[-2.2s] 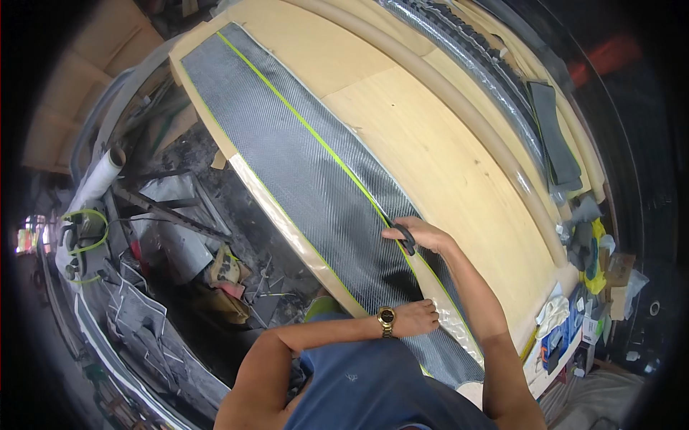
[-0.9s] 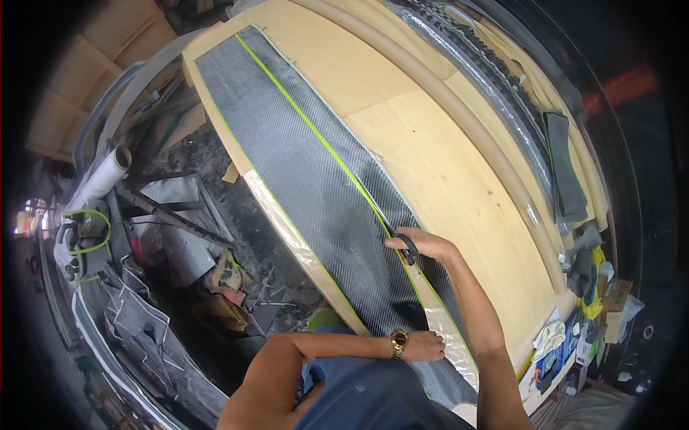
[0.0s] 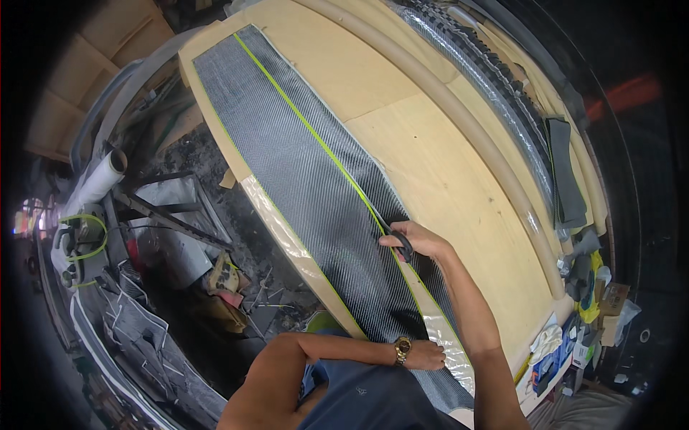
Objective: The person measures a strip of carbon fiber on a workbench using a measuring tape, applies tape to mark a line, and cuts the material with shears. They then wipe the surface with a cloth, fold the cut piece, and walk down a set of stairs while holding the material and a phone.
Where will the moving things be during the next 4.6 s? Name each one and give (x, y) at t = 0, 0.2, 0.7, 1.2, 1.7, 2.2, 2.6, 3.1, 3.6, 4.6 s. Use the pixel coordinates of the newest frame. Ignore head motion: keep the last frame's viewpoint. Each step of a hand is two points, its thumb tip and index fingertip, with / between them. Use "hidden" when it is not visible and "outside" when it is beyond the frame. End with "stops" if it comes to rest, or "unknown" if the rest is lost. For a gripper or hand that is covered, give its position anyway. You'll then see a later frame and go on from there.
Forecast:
black-handled shears: (389, 232) (382, 221) (418, 242) (440, 250) (407, 253) (373, 223) (371, 221) (365, 209) (356, 194) (342, 171)
wide carbon fiber strip: (328, 215) (329, 217) (337, 229) (338, 218) (326, 233) (318, 227) stops
left hand: (431, 367)/(433, 363) (431, 368)/(433, 364) (433, 346)/(441, 341) (390, 256)/(390, 245) (372, 260)/(379, 257) (351, 259)/(362, 252) (272, 176)/(258, 150) stops
right hand: (380, 239)/(396, 246) (370, 225)/(388, 236) (413, 258)/(429, 264) (446, 266)/(449, 274) (412, 265)/(422, 277) (363, 228)/(379, 239) (363, 230)/(377, 240) (355, 216)/(371, 228) (344, 199)/(362, 212) (331, 176)/(351, 191)

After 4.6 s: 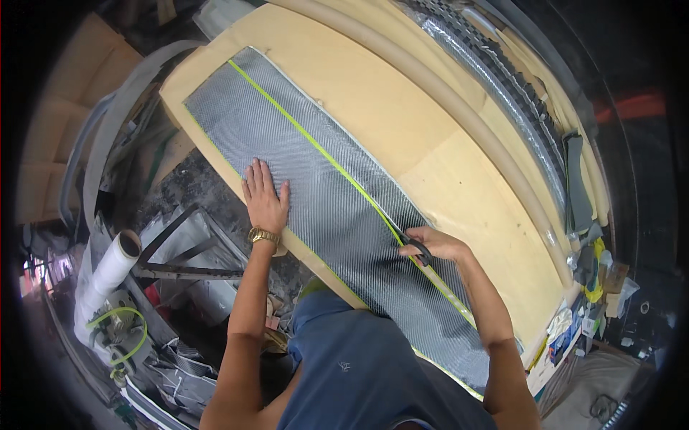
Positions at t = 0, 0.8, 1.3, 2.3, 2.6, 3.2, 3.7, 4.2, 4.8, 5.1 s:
black-handled shears: (406, 239) (395, 219) (385, 212) (371, 196) (369, 195) (352, 178) (352, 173) (342, 170) (350, 171) (349, 170)
right hand: (400, 251)/(414, 254) (388, 231)/(404, 237) (381, 224)/(393, 230) (362, 208)/(382, 215) (361, 205)/(381, 213) (347, 189)/(369, 200) (346, 181)/(365, 194) (335, 180)/(356, 189) (343, 183)/(360, 188) (343, 185)/(361, 187)

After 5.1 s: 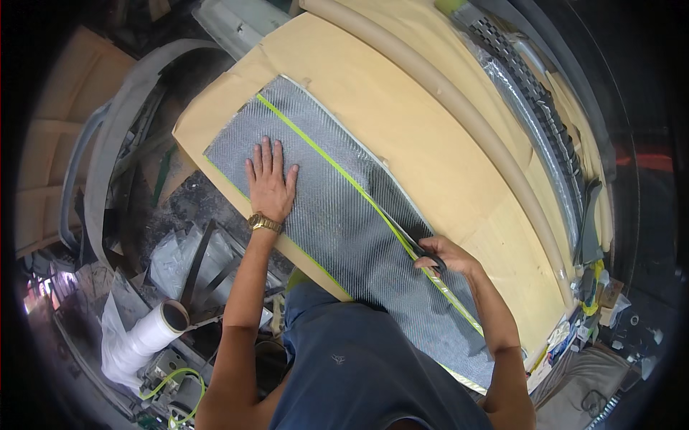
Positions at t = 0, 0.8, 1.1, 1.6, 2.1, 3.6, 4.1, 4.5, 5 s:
black-handled shears: (418, 247) (446, 243) (426, 248) (395, 228) (390, 231) (366, 203) (352, 191) (345, 185) (343, 182)
wide carbon fiber strip: (415, 310) (420, 317) (419, 317) (418, 314) (415, 314) (413, 316) (415, 318) (422, 319) (427, 320)
right hand: (415, 265)/(427, 263) (450, 268)/(452, 260) (440, 272)/(440, 270) (393, 242)/(405, 246) (384, 245)/(396, 246) (353, 216)/(374, 217) (338, 205)/(361, 207) (331, 199)/(352, 202) (329, 195)/(346, 196)

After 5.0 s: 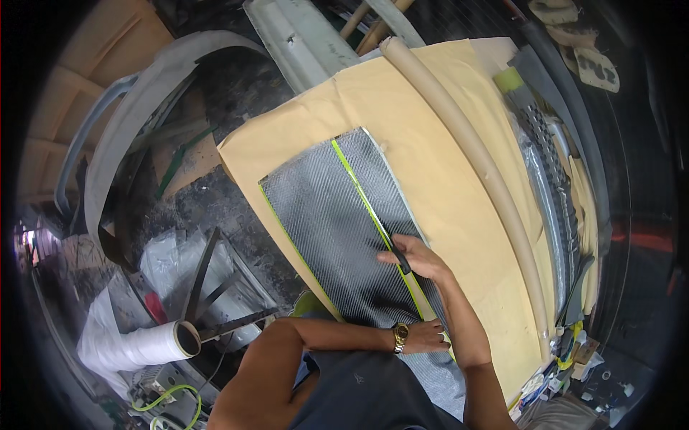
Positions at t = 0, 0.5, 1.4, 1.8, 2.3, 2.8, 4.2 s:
black-handled shears: (392, 245) (387, 239) (382, 226) (376, 217) (375, 210) (366, 192) (491, 292)
wide carbon fiber strip: (428, 365) (430, 365) (430, 364) (429, 362) (431, 364) (430, 364) (400, 336)
narrow carbon fiber strip: (433, 298) (433, 298) (433, 298) (433, 298) (433, 298) (433, 298) (434, 314)
left hand: (436, 345)/(447, 344) (442, 343)/(451, 342) (439, 344)/(449, 343) (441, 344)/(450, 342) (440, 346)/(443, 344) (438, 347)/(440, 346) (405, 233)/(427, 223)
right hand: (378, 257)/(390, 257) (374, 251)/(386, 251) (369, 238)/(382, 240) (364, 230)/(378, 231) (364, 223)/(375, 224) (353, 206)/(372, 210) (480, 303)/(485, 297)

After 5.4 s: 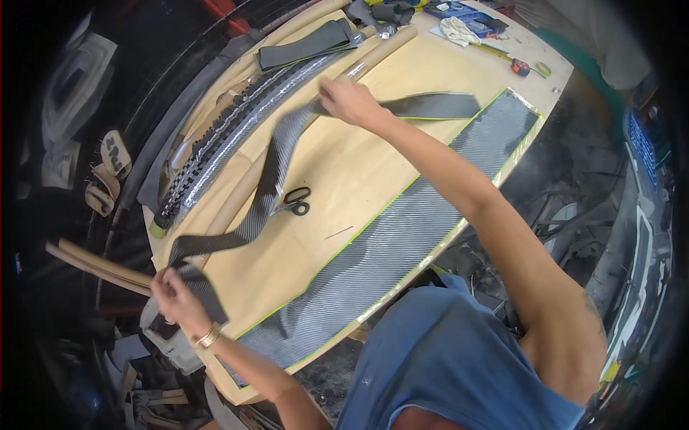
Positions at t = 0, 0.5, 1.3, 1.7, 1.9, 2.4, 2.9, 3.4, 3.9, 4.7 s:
wide carbon fiber strip: (393, 245) (393, 245) (393, 245) (403, 260) (399, 259) (383, 250) (366, 259) stops
narrow carbon fiber strip: (280, 150) (266, 110) (231, 131) stops
white cloth: (458, 31) (458, 31) (458, 31) (458, 31) (458, 31) (458, 31) (458, 31) (455, 31) (452, 29) (378, 163)
left hand: (169, 271)/(168, 271) (255, 125)/(219, 126) (255, 257)/(251, 253) (292, 316)/(286, 309) (287, 313)/(283, 312) (318, 283)/(295, 271) unknown
right hand: (327, 99)/(329, 92) (115, 70)/(115, 66) (475, 135)/(470, 131) (448, 164)/(435, 153) (454, 164)/(449, 157) (401, 193)/(388, 169) (443, 164)/(440, 143) (473, 36)/(474, 34) (452, 28)/(455, 25) (378, 144)/(355, 133)

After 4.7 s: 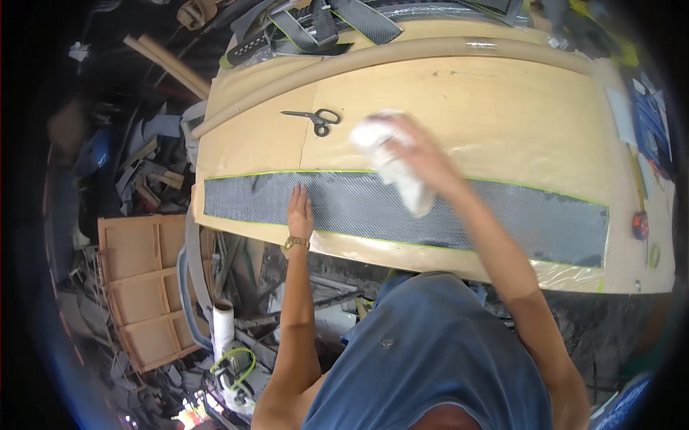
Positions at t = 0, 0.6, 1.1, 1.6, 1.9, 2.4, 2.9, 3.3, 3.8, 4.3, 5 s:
white cloth: (392, 156) (387, 190) (579, 202) (528, 183) (384, 201) (368, 199) (207, 201) (300, 224) (182, 181) (234, 134) (234, 134)
left hand: (307, 200)/(304, 188) (312, 190)/(309, 174) (303, 189)/(298, 172) (407, 197)/(402, 171) (376, 222)/(368, 186) (353, 216)/(357, 187) (202, 207)/(198, 202) (279, 232)/(283, 216) (183, 190)/(171, 180) (266, 187)/(265, 173) (280, 230)/(285, 226)
right hand: (386, 145)/(374, 118) (369, 205)/(364, 185) (571, 210)/(579, 197) (545, 191)/(540, 173) (421, 212)/(423, 188) (445, 215)/(457, 196) (448, 209)/(462, 190) (451, 213)/(467, 194) (436, 217)/(455, 197) (457, 296)/(453, 307) (598, 267)/(596, 261)

